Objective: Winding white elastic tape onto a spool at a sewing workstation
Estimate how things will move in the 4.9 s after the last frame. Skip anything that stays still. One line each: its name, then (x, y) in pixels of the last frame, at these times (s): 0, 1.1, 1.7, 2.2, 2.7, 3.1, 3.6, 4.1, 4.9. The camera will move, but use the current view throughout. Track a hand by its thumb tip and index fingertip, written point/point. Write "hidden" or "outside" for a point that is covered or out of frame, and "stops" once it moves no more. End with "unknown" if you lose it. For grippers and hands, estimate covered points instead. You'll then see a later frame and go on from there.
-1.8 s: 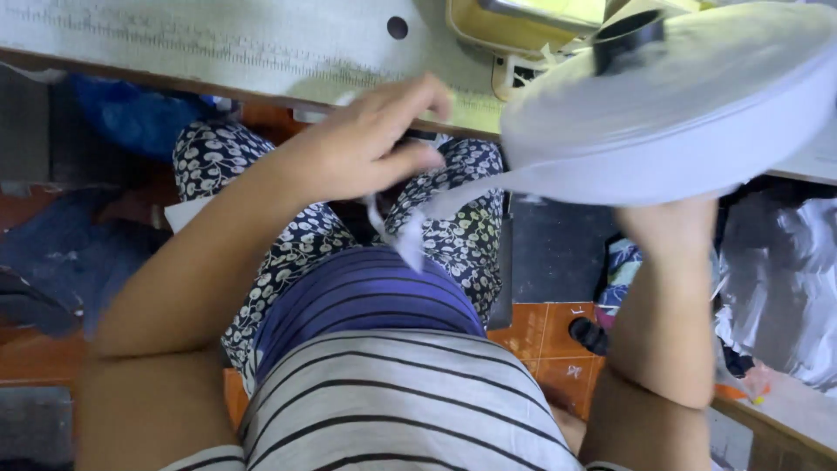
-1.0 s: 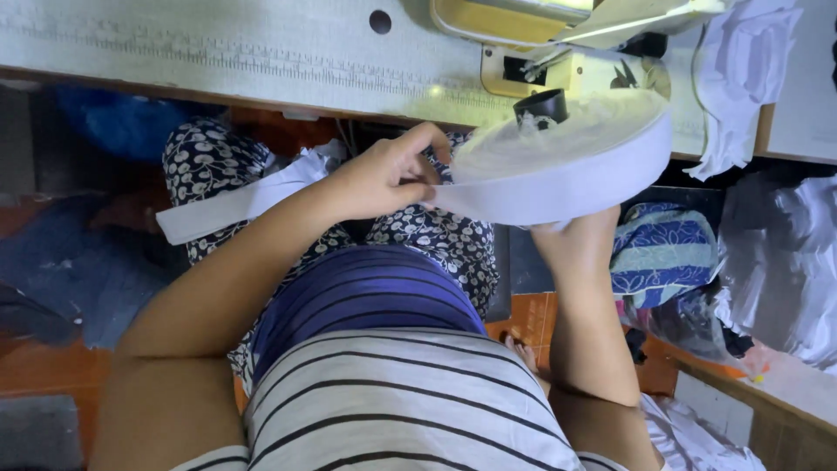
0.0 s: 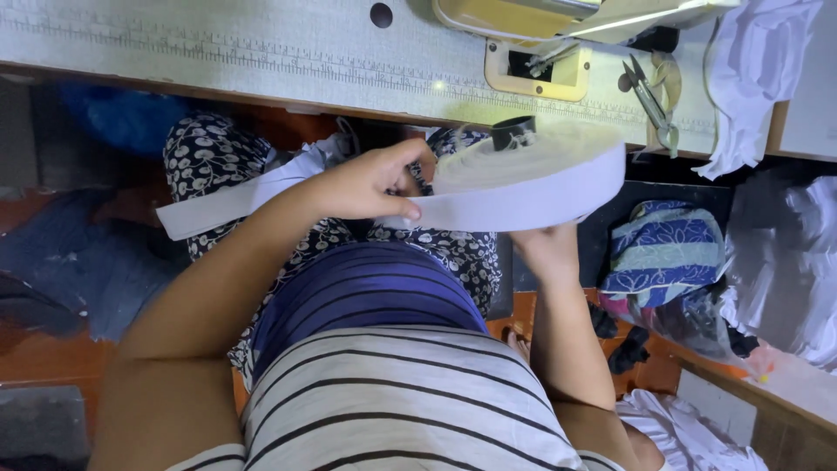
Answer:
roll of white elastic tape on a black spool: (528, 177) (499, 182) (492, 184) (488, 186) (488, 192) (514, 201) (490, 192) stops
left hand: (418, 217)/(435, 180) (438, 217)/(449, 169) (401, 233)/(425, 161) (393, 237)/(421, 182) (393, 218)/(412, 184) (398, 222)/(416, 182) (404, 225)/(420, 181) (399, 203)/(410, 175) (401, 197)/(410, 164)
right hand: (496, 214)/(497, 198) (471, 220)/(479, 201) (470, 227)/(463, 205) (464, 229)/(464, 212) (472, 245)/(467, 237) (507, 241)/(511, 272) (462, 234)/(460, 228) (470, 234)/(468, 230) (468, 235)/(467, 230)

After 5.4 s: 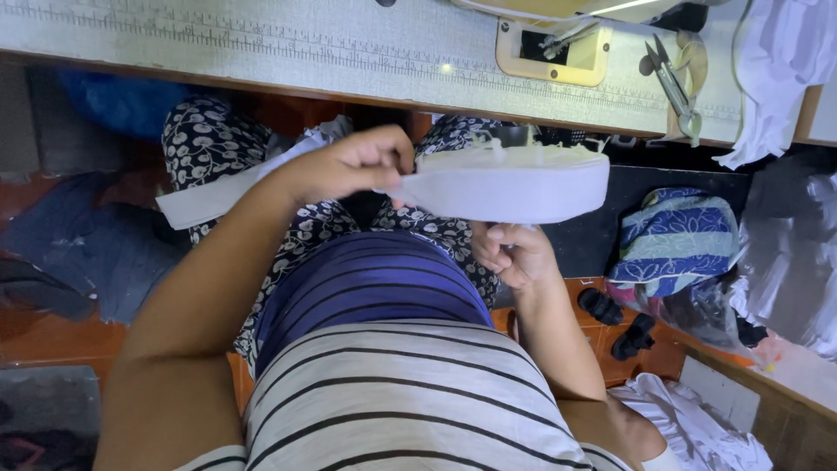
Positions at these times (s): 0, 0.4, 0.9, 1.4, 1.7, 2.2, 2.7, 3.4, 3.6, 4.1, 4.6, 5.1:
roll of white elastic tape on a black spool: (510, 181) (514, 184) (665, 193) (715, 129) (756, 77) (714, 56) (638, 84) (576, 133) (568, 177) (635, 135) (682, 102) (582, 132)
left hand: (402, 180)/(412, 174) (419, 197)/(426, 165) (371, 175)/(368, 169) (450, 137)/(451, 164) (525, 89)/(546, 56) (491, 163)/(495, 92) (475, 201)/(505, 131) (427, 218)/(455, 149) (426, 218)/(452, 157) (436, 194)/(429, 194) (507, 215)/(529, 155) (425, 169)/(442, 149)
right hand: (489, 231)/(477, 226) (494, 239)/(472, 204) (527, 193)/(524, 181) unknown

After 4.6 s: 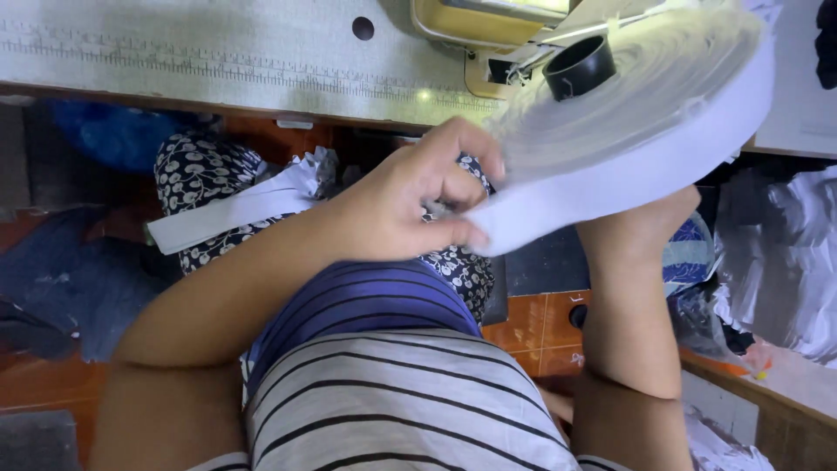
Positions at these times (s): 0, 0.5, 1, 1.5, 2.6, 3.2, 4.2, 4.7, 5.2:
roll of white elastic tape on a black spool: (628, 118) (548, 149) (529, 186) (510, 189) (511, 193) (497, 203) (513, 211) (507, 200) (501, 207)
left hand: (480, 219)/(495, 164) (408, 188)/(423, 169) (386, 269)/(428, 209) (410, 257)/(457, 187) (362, 261)/(390, 204) (391, 217)/(406, 205) (407, 215)/(425, 184) (390, 216)/(412, 185) (397, 212)/(411, 184)
right hand: (557, 188)/(561, 181) (514, 195)/(515, 194) (502, 222)/(503, 229) (486, 234)/(486, 229) (509, 239)/(503, 250) (473, 244)/(471, 236) (498, 259)/(489, 249) (494, 242)/(486, 236) (502, 252)/(490, 247)

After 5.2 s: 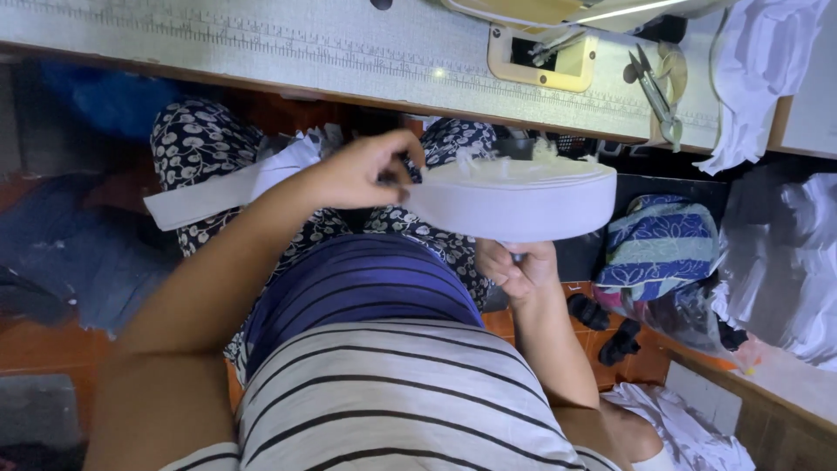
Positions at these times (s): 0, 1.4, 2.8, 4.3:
roll of white elastic tape on a black spool: (517, 199) (513, 188) hidden (618, 112)
left hand: (406, 199)/(423, 169) (386, 199)/(404, 154) (428, 178)/(465, 178) (490, 235)/(527, 158)
right hand: (515, 246)/(503, 240) (491, 236)/(486, 238) unknown

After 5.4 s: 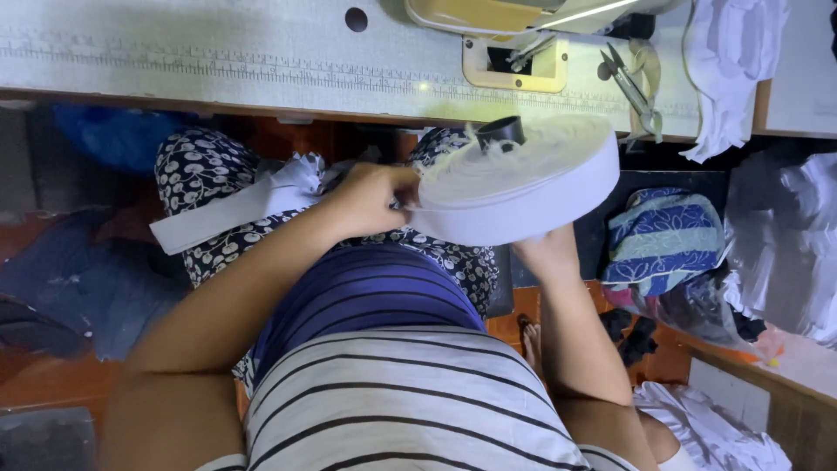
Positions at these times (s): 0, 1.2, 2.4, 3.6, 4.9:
roll of white elastic tape on a black spool: (517, 181) (502, 191) (493, 190) (487, 183) (505, 181)
left hand: (410, 216)/(417, 203) (384, 242)/(400, 215) (374, 221)/(391, 178) (393, 208)/(403, 175) (440, 222)/(444, 164)
right hand: (509, 195)/(522, 196) (483, 227)/(477, 217) (487, 235)/(472, 223) (462, 219)/(464, 212) (468, 224)/(468, 219)

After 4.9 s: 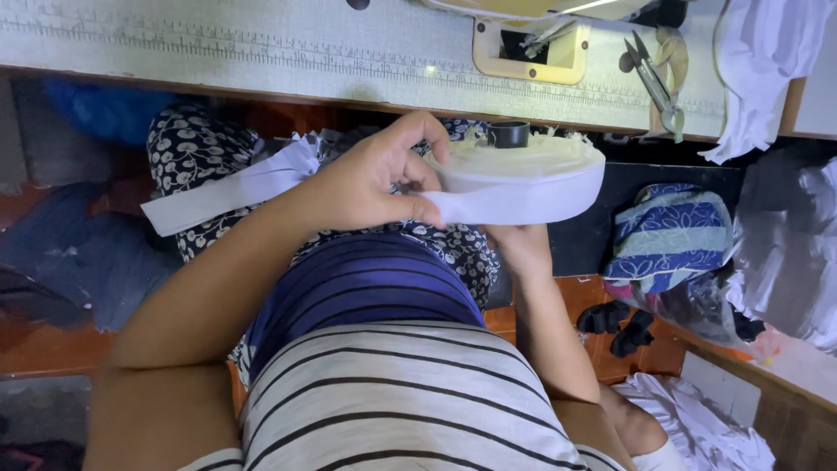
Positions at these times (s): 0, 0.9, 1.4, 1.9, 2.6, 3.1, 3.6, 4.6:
roll of white elastic tape on a black spool: (514, 178) (510, 178) (494, 177) (487, 195) (495, 187) (496, 183) (494, 184) (503, 178)
left hand: (442, 223)/(450, 162) (397, 211)/(405, 200) (393, 189)/(393, 185) (387, 241)/(398, 215) (385, 209)/(400, 178) (391, 210)/(407, 171) (377, 205)/(386, 189) (407, 220)/(413, 157)
right hand: (472, 219)/(472, 213) (477, 216)/(479, 216) (465, 219)/(465, 213) (472, 235)/(472, 248) (470, 229)/(468, 218) (470, 229)/(469, 220) (471, 232)/(471, 236) (469, 215)/(474, 210)

